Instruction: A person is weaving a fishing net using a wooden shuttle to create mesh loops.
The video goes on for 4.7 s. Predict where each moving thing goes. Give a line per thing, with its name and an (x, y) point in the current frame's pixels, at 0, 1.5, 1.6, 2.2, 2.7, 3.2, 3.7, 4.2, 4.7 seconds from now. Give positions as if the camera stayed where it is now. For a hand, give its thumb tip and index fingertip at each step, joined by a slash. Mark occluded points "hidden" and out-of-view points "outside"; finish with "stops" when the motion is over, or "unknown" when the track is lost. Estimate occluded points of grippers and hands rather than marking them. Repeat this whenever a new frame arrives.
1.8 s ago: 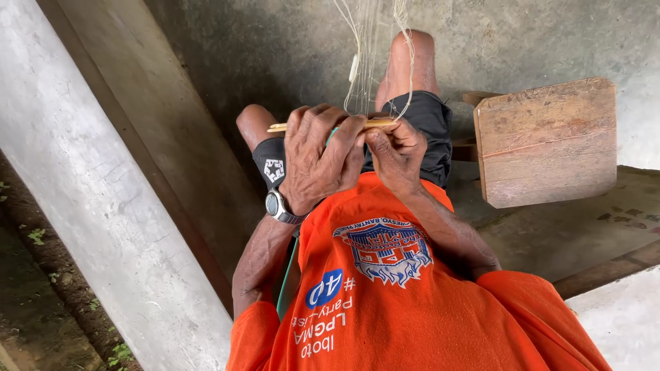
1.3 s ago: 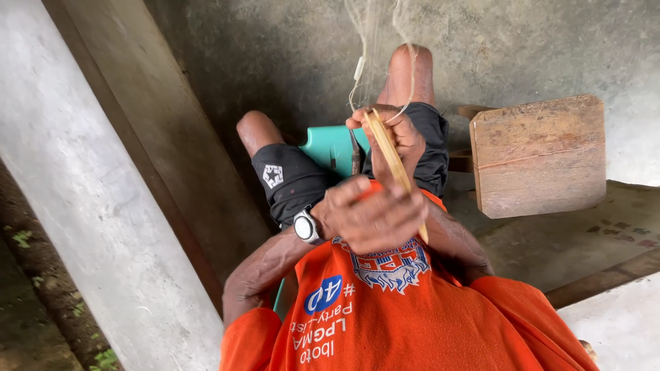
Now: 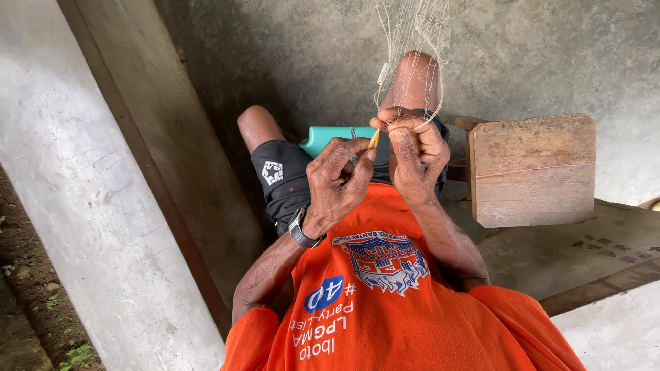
wooden netting shuttle: (371, 143) (284, 159) (292, 126) (406, 76) (453, 66) (489, 124) (282, 144) (357, 140) (417, 184)
white fishing net with edge cord: (410, 66) (406, 80) (403, 80) (395, 122) (401, 126) (407, 33) (424, 86) (422, 83) (416, 86)
left hand: (367, 149)/(372, 143) (265, 153)/(267, 129) (279, 110)/(286, 89) (408, 17)/(414, 58) outside/(458, 34) (515, 105)/(518, 108) (357, 141)/(390, 145) (382, 143)/(399, 149) (423, 250)/(432, 247)
right hand: (397, 130)/(392, 129) (396, 141)/(389, 140) (393, 141)/(387, 140) (390, 151)/(387, 148) (393, 162)/(397, 152) (401, 176)/(403, 182) (430, 145)/(422, 152) (427, 152)/(418, 155) (420, 150)/(411, 154)

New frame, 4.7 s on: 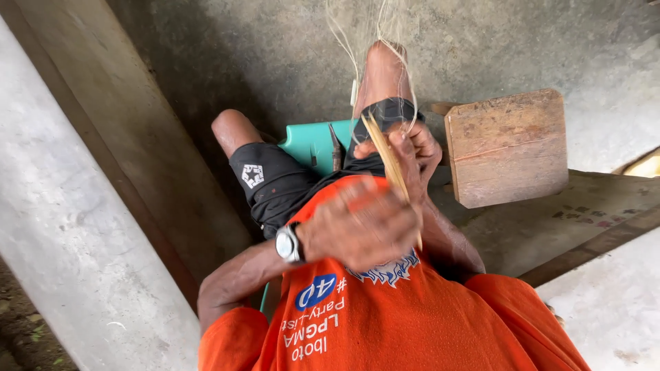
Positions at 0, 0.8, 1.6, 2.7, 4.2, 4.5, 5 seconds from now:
wooden netting shuttle: (393, 173) (418, 203) (341, 117) (394, 196) (400, 148) (376, 171) (329, 147)
white fishing net with edge cord: (384, 74) (426, 55) (434, 60) (420, 63) (455, 24) (415, 50) (401, 24)
left hand: (405, 239)/(413, 235) (463, 264)/(468, 259) (385, 127)/(394, 122) (393, 262)/(404, 258) (389, 160)/(403, 145) (378, 162)/(382, 147) (330, 148)/(331, 134)
right hand: (395, 139)/(386, 143) (412, 137)/(425, 118) (434, 132)/(429, 135) (422, 148)/(419, 142) (458, 70)/(450, 73) (425, 62)/(414, 62) (416, 58)/(409, 70)

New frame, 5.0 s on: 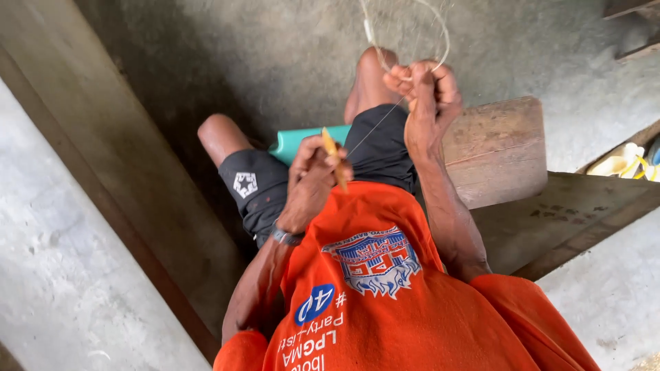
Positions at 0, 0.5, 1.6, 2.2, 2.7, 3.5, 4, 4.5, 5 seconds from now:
wooden netting shuttle: (334, 159) (372, 153) (420, 147) (354, 187) (314, 132) (290, 119) (334, 204) (314, 132) (368, 114)
white fishing net with edge cord: (406, 36) (443, 65) (424, 49) (422, 60) (381, 59) (345, 41) (388, 29) (386, 48) (374, 39)
left hand: (336, 160)/(335, 146) (371, 163)/(381, 155) (430, 152)/(446, 154) (337, 186)/(346, 167) (335, 122)/(347, 135) (323, 104)/(316, 97) (315, 201)/(334, 193) (336, 123)/(341, 116) (373, 125)/(368, 105)
right hand: (421, 69)/(413, 81) (451, 122)/(443, 120) (448, 129)/(444, 133) (448, 132)/(429, 122) (411, 115)/(392, 110) (378, 110)/(367, 98) (411, 86)/(397, 80) (408, 104)/(395, 98) (390, 119)/(381, 112)

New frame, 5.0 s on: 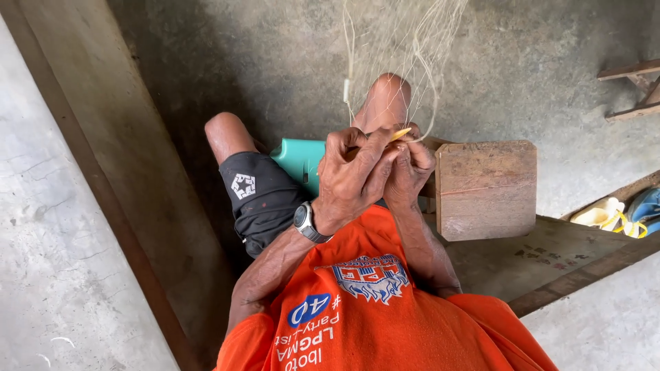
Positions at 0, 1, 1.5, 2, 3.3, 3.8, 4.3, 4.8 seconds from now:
wooden netting shuttle: (387, 139) hidden hidden hidden (449, 286) (429, 265) (418, 241) (369, 149)
white fishing net with edge cord: (397, 70) (459, 67) (459, 29) (444, 12) (433, 102) (440, 104) (442, 98) (428, 99)
left hand: (389, 150)/(388, 131) (445, 146)/(449, 134) unknown
right hand: (400, 146)/(392, 138) (460, 151)/(457, 141) (449, 151)/(454, 138) (433, 156)/(446, 138) (405, 161)/(428, 154) (414, 168)/(436, 154) (444, 157)/(440, 151) (436, 161)/(429, 162)

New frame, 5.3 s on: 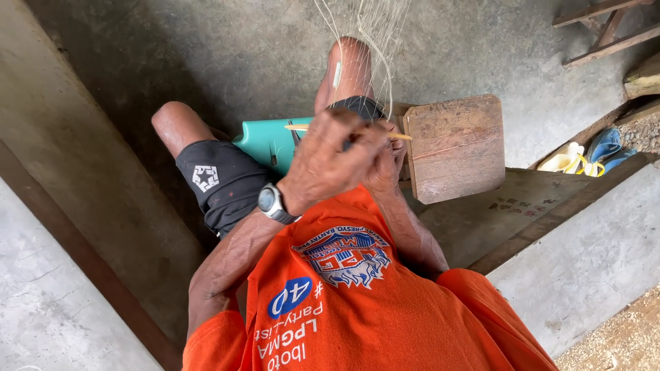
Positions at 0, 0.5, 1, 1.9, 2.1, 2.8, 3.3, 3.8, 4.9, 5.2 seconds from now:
wooden netting shuttle: (349, 132) (325, 174) (323, 194) (434, 231) (335, 185) (338, 136) (382, 267) hidden (322, 110) (339, 108)
white fishing net with edge cord: (365, 60) (387, 65) (381, 67) (392, 59) (394, 64) (369, 70) (379, 33) (377, 31) (385, 56) (382, 79)
left hand: (369, 140)/(379, 138) (337, 201)/(349, 188) (336, 188)/(345, 177) (436, 248)/(453, 218) (370, 199)/(387, 178) (359, 143)/(366, 141) (384, 247)/(371, 243) (336, 206)/(352, 196) (342, 109)/(356, 116) (366, 108)/(373, 115)
right hand: (386, 132)/(380, 134) (402, 122)/(391, 123) (392, 122)/(384, 126) (401, 133)/(394, 131) (412, 126)/(408, 130) (394, 140)/(385, 150) (404, 123)/(403, 131) (398, 122)/(390, 130) (401, 117)/(396, 129) (396, 131)/(388, 140)

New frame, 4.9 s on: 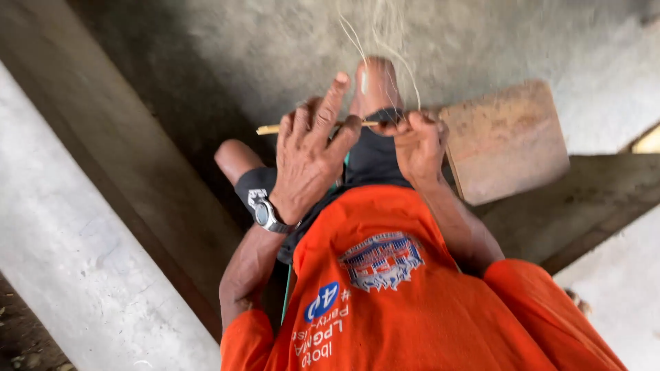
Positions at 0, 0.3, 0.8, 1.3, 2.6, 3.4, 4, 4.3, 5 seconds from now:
wooden netting shuttle: (320, 126) (336, 121) (360, 143) (303, 216) (264, 178) (257, 160) (277, 150) stops
white fishing net with edge cord: (387, 64) (388, 86) (356, 85) (373, 70) (295, 89) (331, 84) (350, 90) (330, 94) (344, 92)
left hand: (337, 122)/(352, 125) (360, 117)/(370, 122) (376, 158)/(390, 159) (338, 196)/(346, 182) (278, 153)/(280, 154) (262, 144)/(268, 123) (290, 150)/(312, 146) (294, 152)/(312, 148) (296, 153)/(312, 150)
right hand: (414, 118)/(409, 131) (409, 132)/(404, 142) (375, 136)/(373, 148) (386, 124)/(375, 130) (338, 132)/(326, 130) (360, 130)/(354, 126) (372, 135)/(363, 130) (370, 139)/(361, 134) (372, 140)/(364, 135)

